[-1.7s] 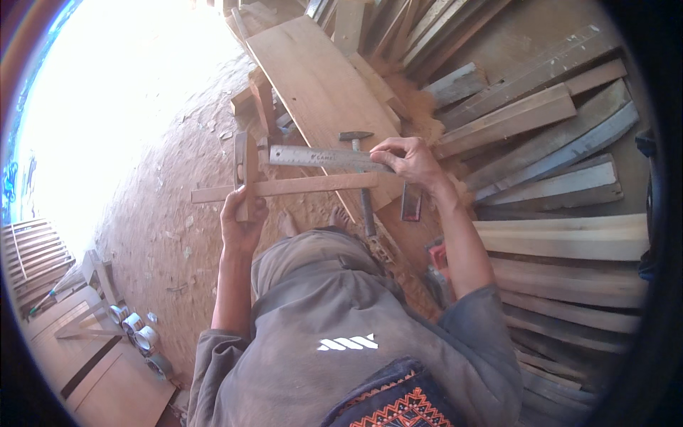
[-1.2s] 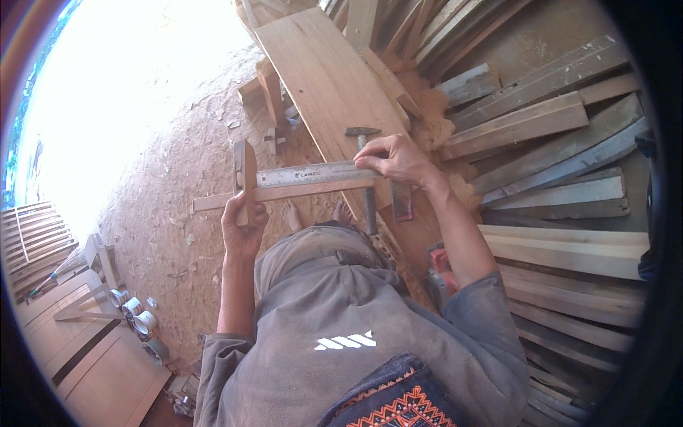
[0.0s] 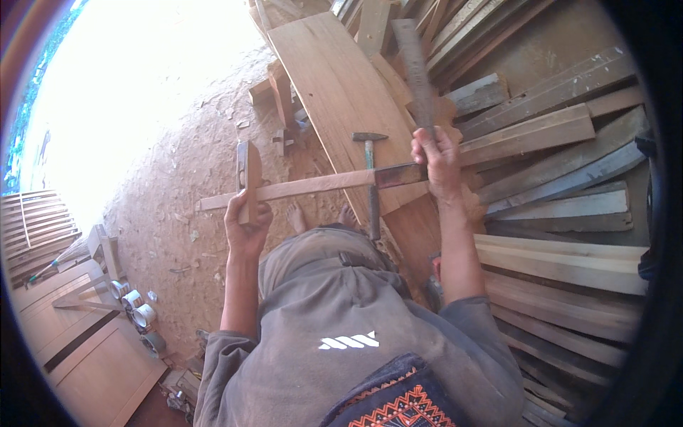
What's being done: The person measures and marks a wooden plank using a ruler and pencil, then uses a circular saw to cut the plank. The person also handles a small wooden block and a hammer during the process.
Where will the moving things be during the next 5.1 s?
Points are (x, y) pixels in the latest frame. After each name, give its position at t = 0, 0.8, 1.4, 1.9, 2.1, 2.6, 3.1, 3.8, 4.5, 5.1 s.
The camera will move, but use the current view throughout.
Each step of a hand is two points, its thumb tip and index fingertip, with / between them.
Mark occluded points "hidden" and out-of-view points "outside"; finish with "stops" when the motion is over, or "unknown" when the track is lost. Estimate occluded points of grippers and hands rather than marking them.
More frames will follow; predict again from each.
wooden marking gauge: (253, 191) (247, 191) (246, 194) (246, 196) (248, 195) (251, 193) (252, 190) (247, 197) (251, 199) (239, 189)
steel try square: (419, 91) (428, 108) (321, 159) (314, 168) (319, 168) (363, 109) (378, 81) (316, 163) (318, 171) (284, 51)
left hand: (241, 194)/(256, 183) (237, 194)/(247, 186) (240, 195)/(248, 188) (241, 197)/(244, 194) (242, 196)/(246, 193) (240, 194)/(252, 187) (242, 191)/(253, 185) (241, 197)/(249, 190) (244, 200)/(251, 196) (252, 202)/(226, 180)
right hand: (424, 129)/(421, 136) (439, 153)/(442, 143) (384, 148)/(386, 141) (374, 153)/(378, 147) (376, 154)/(381, 148) (407, 137)/(410, 136) (416, 133)/(415, 134) (375, 151)/(377, 148) (380, 158)/(382, 155) (355, 115)/(360, 92)

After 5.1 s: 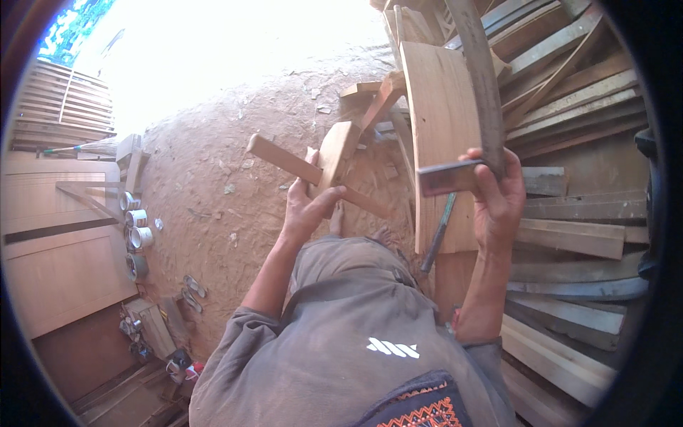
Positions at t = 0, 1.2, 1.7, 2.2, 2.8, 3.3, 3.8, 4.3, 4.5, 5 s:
wooden marking gauge: (329, 171) (347, 196) (372, 190) (372, 203) (378, 199) (383, 205) (314, 159) (307, 175) (299, 182) (297, 178)
steel try square: (486, 96) (482, 137) (478, 135) (478, 135) (478, 135) (478, 135) (478, 135) (477, 136) (479, 134) (485, 120)
green-handled hammer: (444, 219) (444, 219) (453, 223) (442, 144) (444, 142) (447, 159) (457, 231) stops
left hand: (339, 190)/(316, 157) (338, 224)/(342, 182) (351, 208)/(374, 173) (349, 214)/(378, 189) (355, 210)/(383, 186) (363, 213)/(390, 189) (321, 165)/(316, 155) (289, 168)/(308, 169) (285, 177)/(302, 177) (285, 174)/(301, 173)
right hand: (484, 166)/(491, 148) (467, 158)/(473, 158) (444, 226)/(450, 218) (441, 168)/(442, 154) (442, 173)/(444, 160) (449, 178)/(450, 163) (457, 237)/(456, 229) (470, 160)/(490, 161) (468, 154)/(477, 159) (510, 166)/(510, 163)

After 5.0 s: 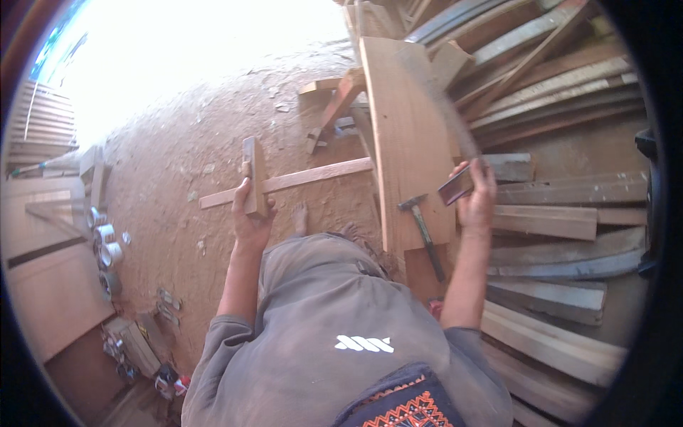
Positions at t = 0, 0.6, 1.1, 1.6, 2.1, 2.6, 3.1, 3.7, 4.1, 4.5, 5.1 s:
wooden marking gauge: (257, 185) (273, 193) (273, 196) (270, 197) (297, 181) (327, 185) (329, 193) (310, 182) (275, 181) (276, 193) (281, 194)
steel try square: (451, 117) (362, 183) (358, 187) (424, 134) (431, 139) (431, 139) (431, 139) (431, 139) (431, 139) (435, 141) (427, 138)
green-handled hammer: (425, 233) (425, 233) (425, 233) (425, 233) (420, 237) (411, 193) (374, 213) (412, 215) (422, 241) stops
left hand: (245, 181)/(261, 179) (260, 186)/(272, 187) (260, 189)/(271, 192) (266, 194)/(270, 188) (307, 197)/(289, 168) (325, 213)/(321, 174) (323, 220)/(319, 179) (318, 198)/(302, 170) (263, 177)/(275, 176) (258, 188)/(278, 188) (267, 191)/(281, 190)
right hand: (477, 159)/(477, 156) (403, 180)/(409, 181) (397, 183)/(403, 182) (439, 158)/(436, 163) (414, 249)/(426, 234) (403, 220)/(409, 192) (385, 226)/(385, 196) (412, 234)/(417, 214) (433, 219)/(441, 212) (435, 175)/(451, 174) (468, 169)/(463, 171)

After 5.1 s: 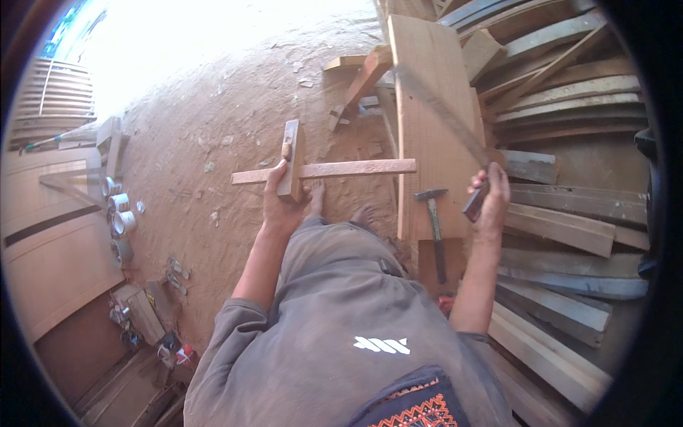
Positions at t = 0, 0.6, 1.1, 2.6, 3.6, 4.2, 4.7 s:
steel try square: (454, 123) (386, 167) (386, 171) (393, 154) (430, 141) stops
green-handled hammer: (435, 228) (435, 228) (435, 228) (435, 228) (424, 228) (437, 216) (431, 242)
right hand: (494, 162)/(488, 163) (433, 171)/(437, 171) (428, 173)/(432, 175) (437, 167)/(439, 169) (414, 233)/(426, 226) (429, 215)/(440, 198) (424, 239)/(430, 227)

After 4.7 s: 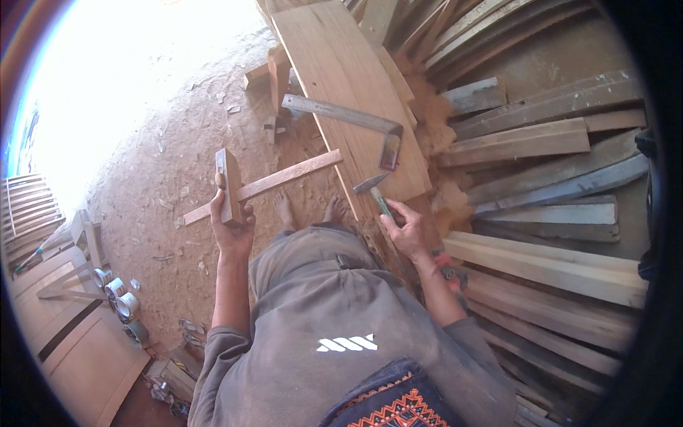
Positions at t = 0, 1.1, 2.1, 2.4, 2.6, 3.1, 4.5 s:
wooden marking gauge: (234, 193) (234, 204) (246, 205) (247, 206) (246, 206) (250, 206) (245, 213)
steel try square: (352, 116) (325, 153) (323, 170) (324, 171) (323, 172) (319, 174) (316, 173)
left hand: (218, 193)/(233, 187) (218, 205)/(236, 194) (232, 203)/(244, 199) (232, 203)/(244, 200) (231, 204)/(244, 201) (238, 203)/(248, 202) (231, 208)/(242, 207)
right hand: (384, 212)/(386, 197) (376, 145)/(376, 147) (368, 159)/(368, 159) (368, 161)/(368, 160) (368, 162)/(368, 162) (370, 162)/(371, 163) (359, 163)/(360, 163)

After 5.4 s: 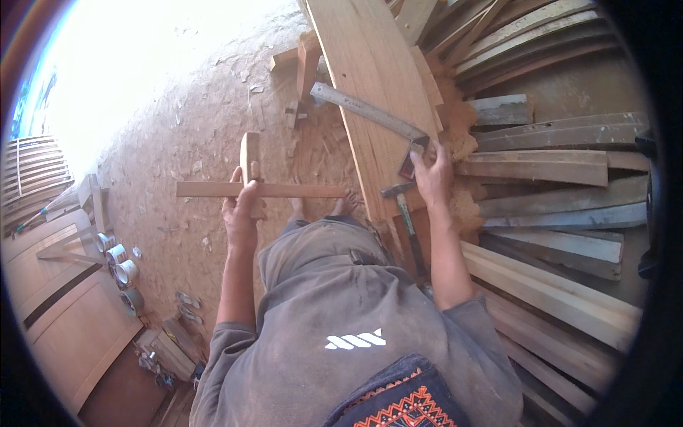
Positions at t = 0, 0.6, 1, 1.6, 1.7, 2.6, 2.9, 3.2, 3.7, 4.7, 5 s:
wooden marking gauge: (252, 184) (288, 169) (299, 177) (303, 178) (308, 185) (308, 172) (300, 167) (302, 167) (299, 170) (312, 170) (273, 167)
steel try square: (379, 116) (355, 126) stops
green-handled hammer: (409, 224) (400, 204) (334, 178) (357, 164) (354, 158) (390, 155) (365, 152) (355, 154) (345, 175) (361, 137) (378, 135)
left hand: (249, 185)/(241, 170) (299, 195)/(282, 162) (299, 205)/(287, 165) (302, 210)/(288, 162) (315, 211)/(291, 156) (315, 190)/(310, 183) (311, 181)/(302, 175) (311, 182)/(303, 175) (312, 185)/(303, 176) (315, 207)/(307, 171) (276, 175)/(279, 181)
right hand: (414, 154)/(435, 143) (396, 211)/(398, 188) (349, 190)/(333, 162) (337, 160)/(345, 145) (337, 155)/(337, 155) (376, 155)/(383, 129) (356, 170)/(350, 137) (355, 169)/(352, 132) (350, 176)/(340, 139) (332, 128)/(347, 124) (355, 132)/(357, 124)

